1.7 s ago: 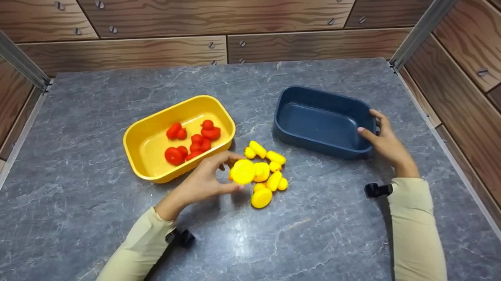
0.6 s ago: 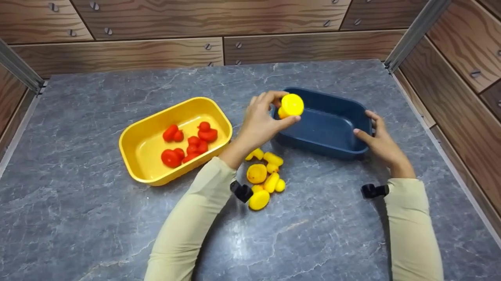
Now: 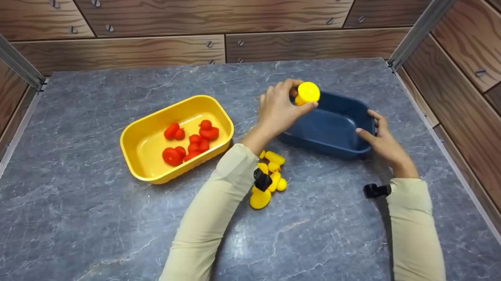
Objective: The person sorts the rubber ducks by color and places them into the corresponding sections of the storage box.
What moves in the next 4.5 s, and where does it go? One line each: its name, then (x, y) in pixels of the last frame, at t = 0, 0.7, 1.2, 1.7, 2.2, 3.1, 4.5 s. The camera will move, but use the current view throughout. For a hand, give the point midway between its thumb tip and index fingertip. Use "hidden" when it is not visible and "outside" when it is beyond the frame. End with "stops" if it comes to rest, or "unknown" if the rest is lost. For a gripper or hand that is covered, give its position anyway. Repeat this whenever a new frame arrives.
yellow rubber duck: (308, 94) (296, 115) stops
yellow rubber duck: (260, 198) (260, 198) (260, 198) (260, 198) (260, 198) (261, 198) (263, 169)
left hand: (315, 100) (309, 97) (318, 122) (300, 156) (274, 183) (267, 197) (268, 173)

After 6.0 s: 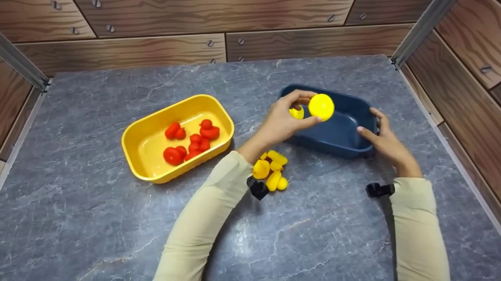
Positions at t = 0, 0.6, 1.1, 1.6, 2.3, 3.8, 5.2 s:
yellow rubber duck: (321, 107) (329, 107) (355, 124) stops
yellow rubber duck: (276, 182) (276, 182) (276, 182) (276, 182) (276, 182) (281, 167) (374, 171)
left hand: (324, 114) (331, 108) (317, 120) (296, 148) (285, 177) (287, 172) (300, 143)

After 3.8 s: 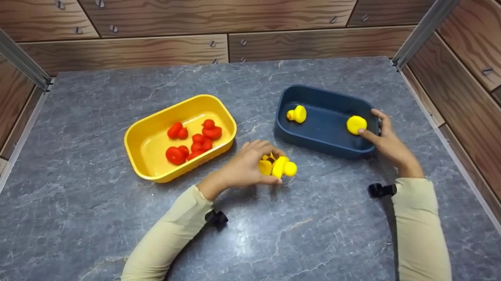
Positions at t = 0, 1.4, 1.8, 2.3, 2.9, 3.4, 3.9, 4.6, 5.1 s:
yellow rubber duck: (283, 168) (376, 172) stops
left hand: (289, 172) (302, 144) (310, 146) (332, 152) (356, 156) (368, 159) (381, 165) (386, 171) (386, 172)

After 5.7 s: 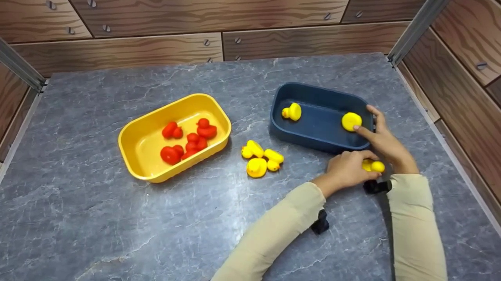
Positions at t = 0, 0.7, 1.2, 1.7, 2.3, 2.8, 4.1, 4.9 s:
yellow rubber duck: (373, 166) (369, 170) (359, 173) (351, 180) (347, 154) (325, 130) (320, 136) (320, 136)
left hand: (383, 171) (376, 175) (367, 176) (360, 180) (355, 154) (334, 130) (316, 126) (291, 151)

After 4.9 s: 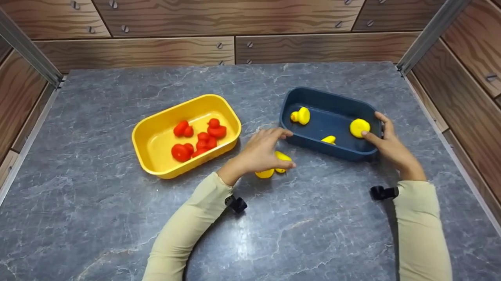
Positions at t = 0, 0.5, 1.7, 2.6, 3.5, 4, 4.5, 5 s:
yellow rubber duck: (283, 161) (283, 161) (287, 157) (284, 130) (309, 110) (312, 108) (303, 128) (303, 128)
left hand: (300, 154) (294, 161) (295, 162) (294, 137) (317, 117) (320, 113) (323, 112) (315, 114)

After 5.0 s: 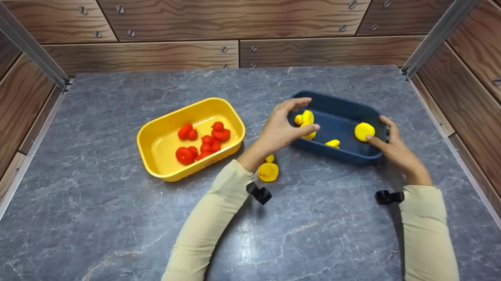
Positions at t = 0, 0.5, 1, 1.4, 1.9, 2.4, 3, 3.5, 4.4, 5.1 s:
yellow rubber duck: (268, 172) (268, 172) (268, 172) (268, 172) (269, 171) (269, 172) (270, 173) (274, 163) (274, 153) (305, 133)
left hand: (319, 118) (299, 130) (284, 150) (281, 161) (283, 173) (279, 176) (278, 177) (281, 167) (282, 158) (311, 138)

